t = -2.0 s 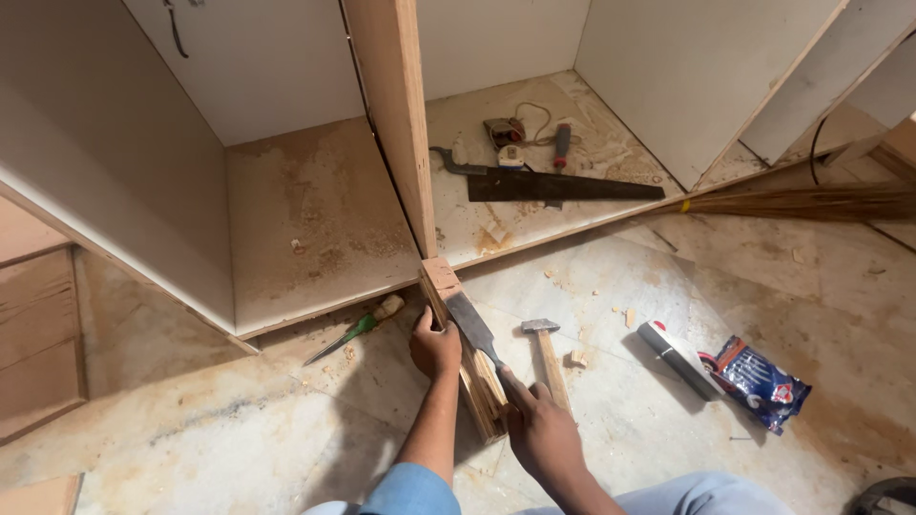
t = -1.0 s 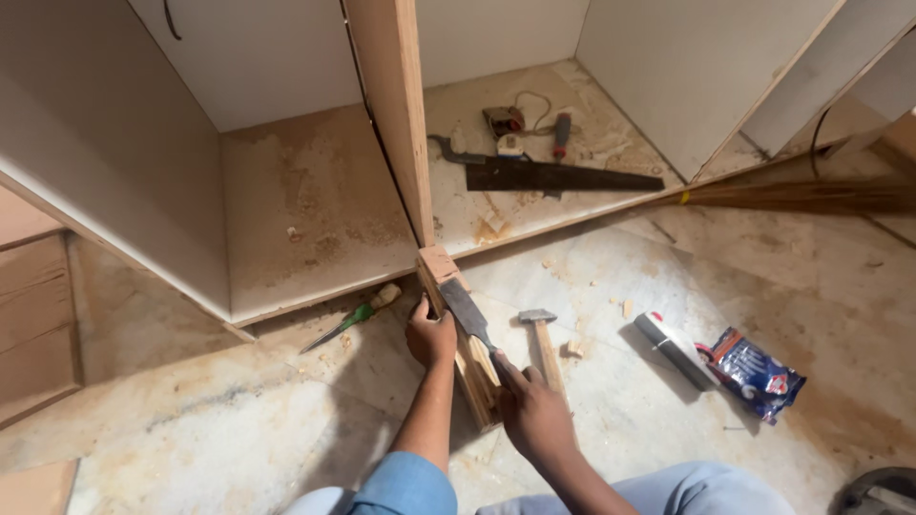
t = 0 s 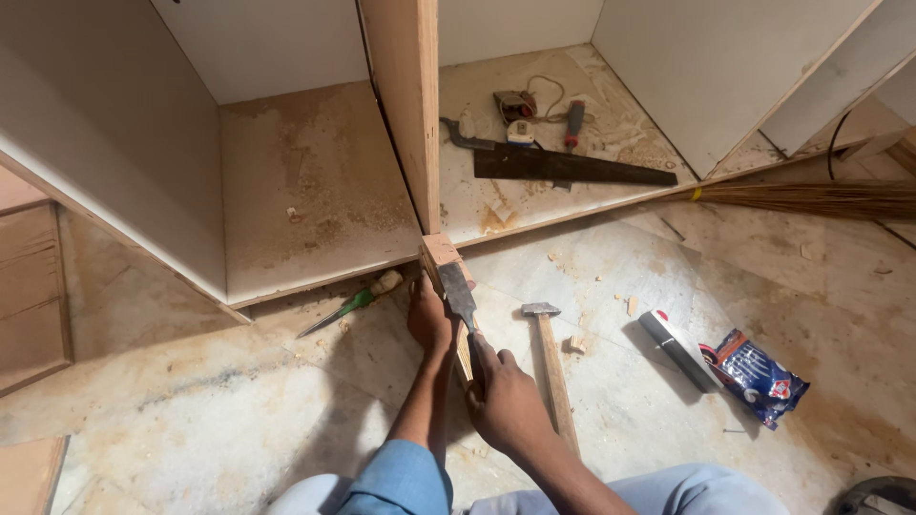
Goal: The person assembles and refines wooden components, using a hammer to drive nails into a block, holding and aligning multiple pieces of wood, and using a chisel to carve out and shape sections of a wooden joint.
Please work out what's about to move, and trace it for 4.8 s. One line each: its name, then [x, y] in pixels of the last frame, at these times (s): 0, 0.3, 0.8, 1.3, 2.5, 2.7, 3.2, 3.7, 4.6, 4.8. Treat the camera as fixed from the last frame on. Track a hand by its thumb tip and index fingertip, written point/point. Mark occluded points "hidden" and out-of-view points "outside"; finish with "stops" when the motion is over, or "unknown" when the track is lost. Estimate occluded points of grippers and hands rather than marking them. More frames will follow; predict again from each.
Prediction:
wide flat chisel with dark handle: [471, 330] [477, 332] [489, 325] [478, 296] [499, 334] [481, 292] [495, 323] [502, 337] stops
right hand: [475, 388]/[485, 334] [489, 390]/[491, 334] [506, 384]/[502, 333] [492, 345]/[490, 305] [511, 380]/[510, 339] [495, 345]/[494, 307] [512, 379]/[509, 338] [514, 388]/[514, 346] [507, 372]/[508, 333] [511, 381]/[511, 340]

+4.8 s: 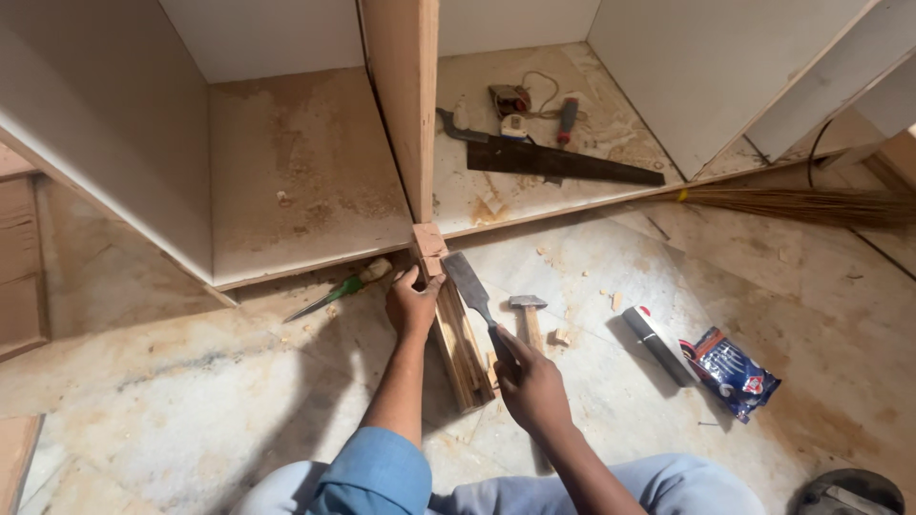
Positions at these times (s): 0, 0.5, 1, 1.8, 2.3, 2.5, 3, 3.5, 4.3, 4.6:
left hand: [442, 276]/[415, 266] [443, 277]/[417, 267] [433, 272]/[413, 263] [436, 283]/[418, 250] [437, 286]/[423, 254] [437, 285]/[425, 256] [444, 303]/[410, 261] [446, 305]/[420, 269] [438, 288]/[422, 269] [431, 282]/[419, 264]
right hand: [497, 364]/[498, 324] [495, 359]/[497, 323] [489, 351]/[493, 314] [494, 371]/[493, 322] [493, 376]/[493, 327] [492, 378]/[492, 326] [489, 381]/[487, 330] [494, 382]/[491, 330] [495, 377]/[493, 329] [490, 372]/[487, 322]

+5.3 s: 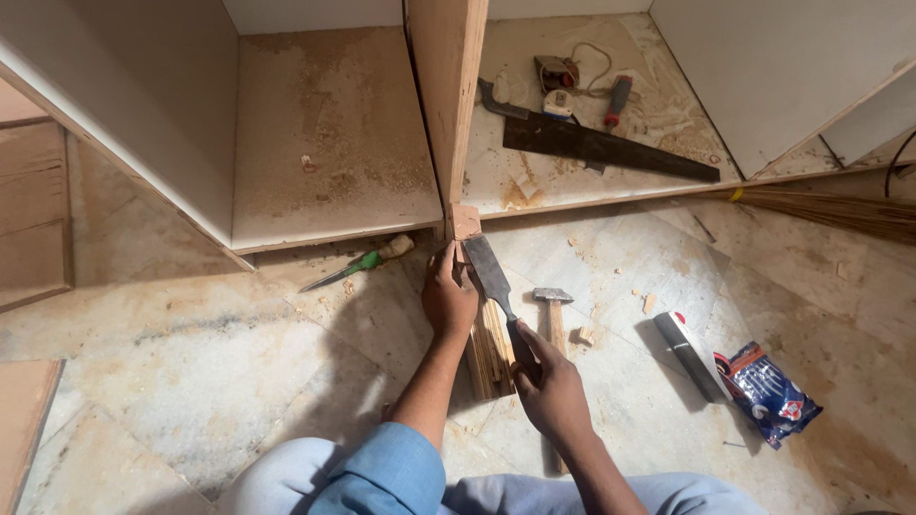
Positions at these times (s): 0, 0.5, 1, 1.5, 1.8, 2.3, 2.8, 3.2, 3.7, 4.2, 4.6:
wide flat chisel with dark handle: [507, 309] [508, 311] [514, 293] [508, 310] [511, 317] [545, 320] [526, 326] stops
small reddish plywood block: [465, 227] [459, 225] [460, 223] [456, 232] [452, 244] [474, 252] [460, 244] stops
left hand: [465, 271]/[451, 242] [457, 266]/[440, 249] [456, 262]/[443, 265] [446, 256]/[429, 220] [450, 256]/[436, 238] [474, 282]/[454, 257] [474, 281]/[447, 274] [481, 269]/[444, 264] [477, 271]/[442, 242] [480, 276]/[457, 260] [482, 273]/[455, 268]
right hand: [518, 372]/[521, 320] [521, 374]/[523, 324] [524, 344]/[528, 303] [516, 365]/[521, 319] [518, 370]/[525, 326] [546, 370]/[560, 336] [530, 385]/[542, 346] [527, 383]/[540, 345] [524, 384]/[538, 345] [526, 383]/[539, 344] [525, 377]/[538, 344]

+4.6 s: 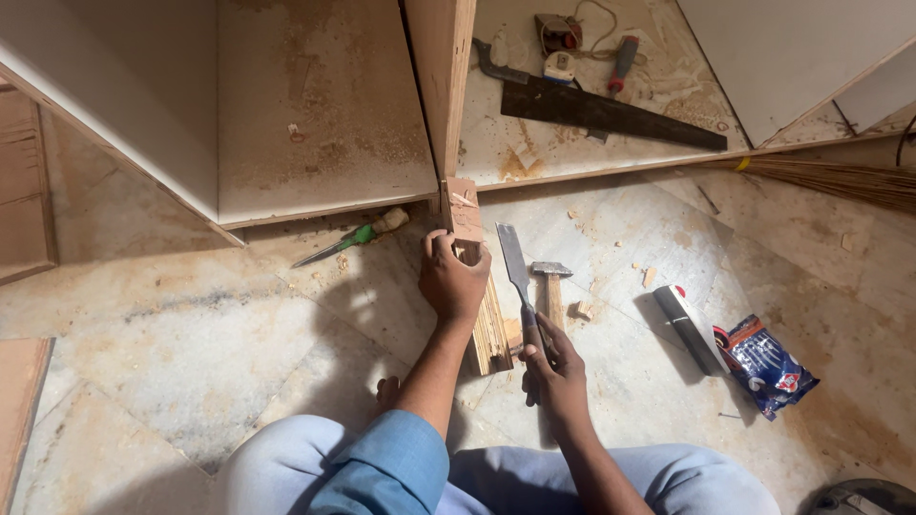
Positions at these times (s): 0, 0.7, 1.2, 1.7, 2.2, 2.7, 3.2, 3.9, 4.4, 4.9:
wide flat chisel with dark handle: [525, 302] [503, 294] [509, 292] [557, 314] [591, 317] [686, 431] [538, 279] [555, 278] [560, 284] [565, 296]
small reddish plywood block: [462, 210] [455, 200] [453, 199] [459, 209] [466, 229] [479, 288] [477, 288] [484, 297] [497, 296] [489, 302]
left hand: [482, 243]/[454, 237] [455, 239]/[444, 228] [460, 235]/[444, 229] [488, 239]/[427, 203] [459, 253]/[453, 210] [459, 287]/[493, 250] [473, 290]/[495, 255] [482, 296]/[501, 268] [490, 302]/[502, 277] [483, 306]/[493, 277]
right hand: [526, 347]/[538, 315] [521, 360]/[519, 306] [521, 345]/[523, 301] [571, 367]/[578, 338] [609, 368]/[616, 346] [732, 393]/[767, 330] [609, 239]/[621, 231] [644, 223]/[640, 212] [646, 241]/[637, 219] [654, 253]/[622, 250]

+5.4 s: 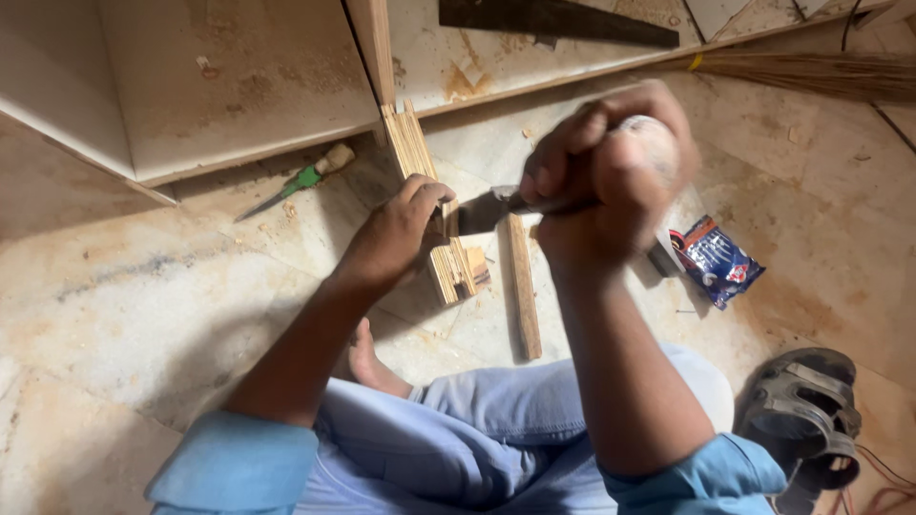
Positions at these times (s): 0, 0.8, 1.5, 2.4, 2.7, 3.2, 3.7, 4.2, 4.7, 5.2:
wide flat chisel with dark handle: [527, 197] [524, 202] [530, 200] [496, 229] [539, 212] [501, 214] [488, 207] [477, 214] [530, 180] [540, 190]
small reddish plywood block: [444, 223] [434, 231] [431, 235] [430, 234] [433, 232] [431, 236] [428, 225] [423, 228] [425, 226] [427, 219]
left hand: [423, 239]/[444, 201] [413, 241]/[435, 209] [411, 234]/[427, 207] [424, 248]/[425, 211] [426, 241]/[431, 208] [432, 248]/[428, 215] [432, 243]/[424, 207] [426, 245]/[419, 211] [424, 237]/[417, 207] [418, 237]/[418, 199]
right hand: [591, 146]/[571, 143] [598, 155]/[565, 161] [594, 153]/[559, 159] [526, 181]/[505, 178] [582, 196]/[554, 173] [527, 185]/[507, 175] [520, 173]/[503, 156] [499, 176]/[486, 166] [585, 142]/[556, 131] [599, 190]/[567, 176]

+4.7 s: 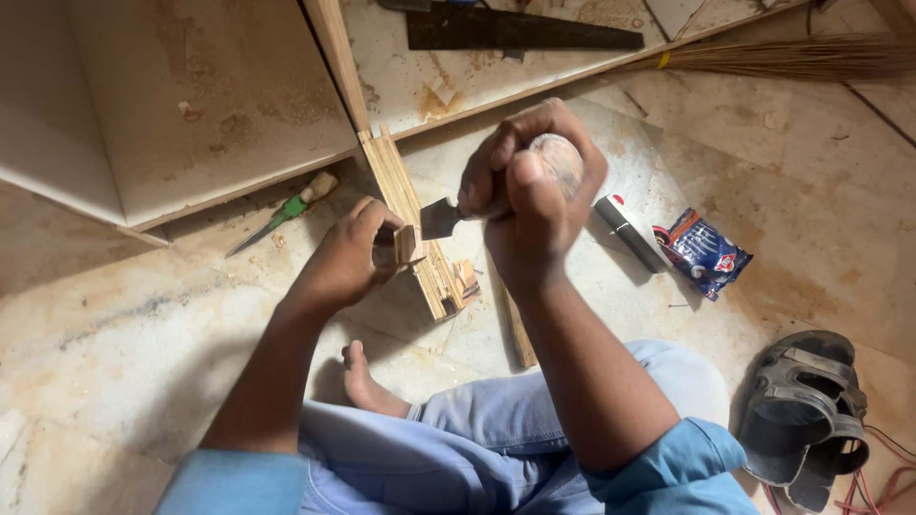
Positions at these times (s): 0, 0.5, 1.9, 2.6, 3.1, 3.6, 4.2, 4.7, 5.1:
wide flat chisel with dark handle: [481, 203] [492, 211] [457, 199] [478, 195] [481, 216] [488, 210] [447, 215] [470, 180] [461, 186]
right hand: [526, 163]/[506, 151] [546, 210]/[522, 194] [486, 176]/[470, 160] [528, 174]/[505, 154] [514, 201]/[493, 178] [529, 189]/[513, 165] [477, 156]/[468, 152] [505, 146]/[489, 137] [487, 161]/[469, 151]

